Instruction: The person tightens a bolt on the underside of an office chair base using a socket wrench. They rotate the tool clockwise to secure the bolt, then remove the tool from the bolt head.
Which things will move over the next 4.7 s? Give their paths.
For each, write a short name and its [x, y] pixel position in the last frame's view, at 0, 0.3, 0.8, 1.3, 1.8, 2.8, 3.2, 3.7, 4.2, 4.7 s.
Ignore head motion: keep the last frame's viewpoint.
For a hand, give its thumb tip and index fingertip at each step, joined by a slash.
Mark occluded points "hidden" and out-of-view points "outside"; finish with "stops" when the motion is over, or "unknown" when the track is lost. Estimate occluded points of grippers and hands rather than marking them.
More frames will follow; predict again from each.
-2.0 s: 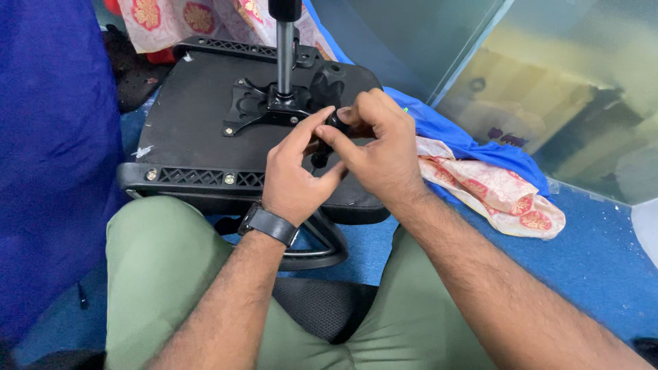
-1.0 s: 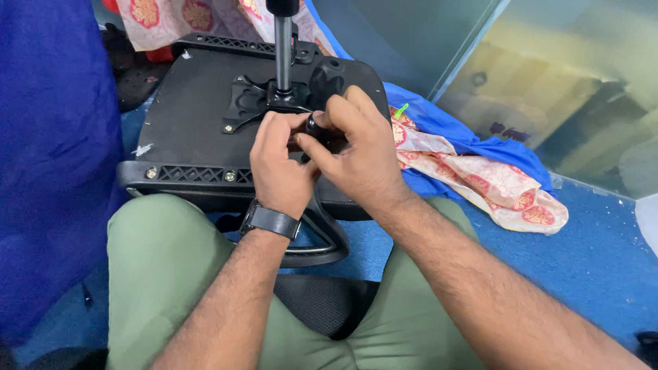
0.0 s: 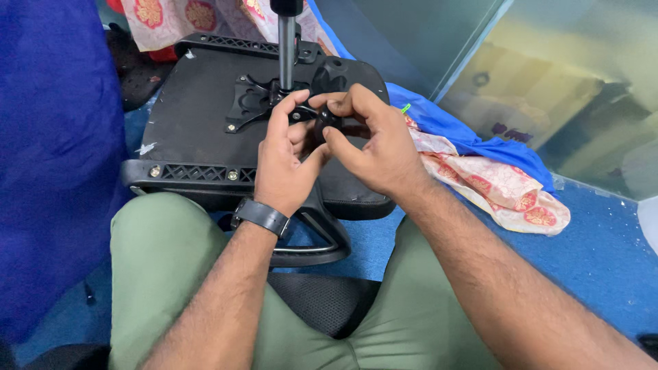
left hand: [334, 147]/[304, 90] [335, 143]/[325, 113] [339, 152]/[319, 108] [322, 153]/[308, 119] [320, 138]/[322, 105] [335, 137]/[334, 114] [340, 140]/[320, 123] [335, 137]/[318, 128] [322, 123]/[309, 127] [338, 137]/[321, 122]
right hand: [326, 130]/[343, 115] [310, 133]/[348, 126] [316, 131]/[343, 124] [321, 137]/[334, 120] [312, 130]/[346, 126] [304, 152]/[310, 123] [308, 157]/[320, 128] [314, 159]/[312, 116] [308, 154]/[309, 114] [309, 144]/[330, 124]

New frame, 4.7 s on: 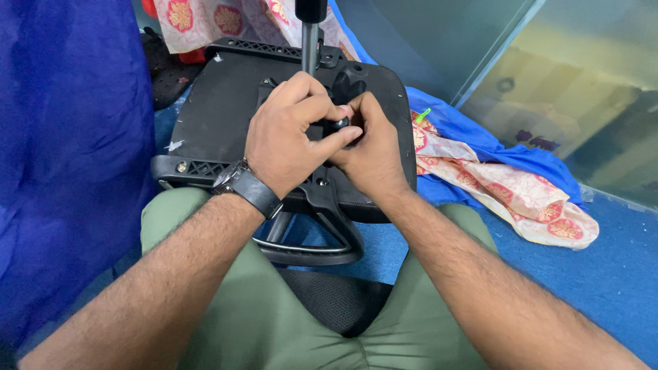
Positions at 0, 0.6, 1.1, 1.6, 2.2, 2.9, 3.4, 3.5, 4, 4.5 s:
left hand: [353, 131]/[337, 116] [353, 139]/[341, 116] [343, 134]/[347, 115] [353, 134]/[338, 119] [363, 141]/[341, 124] [359, 142]/[345, 116] [348, 128]/[348, 108] [350, 128]/[354, 111] [346, 127]/[343, 105] [355, 129]/[335, 118]
right hand: [327, 138]/[347, 120] [332, 140]/[350, 104] [327, 149]/[333, 119] [324, 142]/[348, 123] [330, 144]/[356, 129] [334, 145]/[359, 130] [329, 143]/[336, 117] [329, 141]/[352, 127] [331, 150]/[326, 120] [322, 145]/[350, 133]

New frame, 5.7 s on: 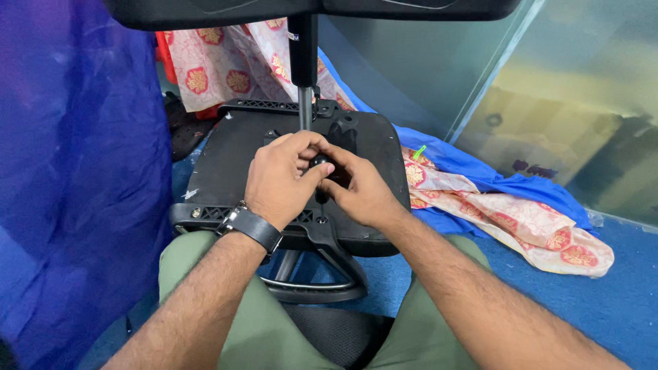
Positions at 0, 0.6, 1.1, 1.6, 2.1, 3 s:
left hand: [330, 168]/[323, 146] [338, 172]/[326, 161] [337, 185]/[346, 167] [333, 172]/[324, 159] [330, 178]/[339, 161] [333, 181]/[330, 151]
right hand: [318, 183]/[317, 145] [316, 180]/[330, 155] [319, 191]/[324, 151] [316, 192]/[308, 168] [315, 186]/[338, 172] [318, 188]/[344, 179]

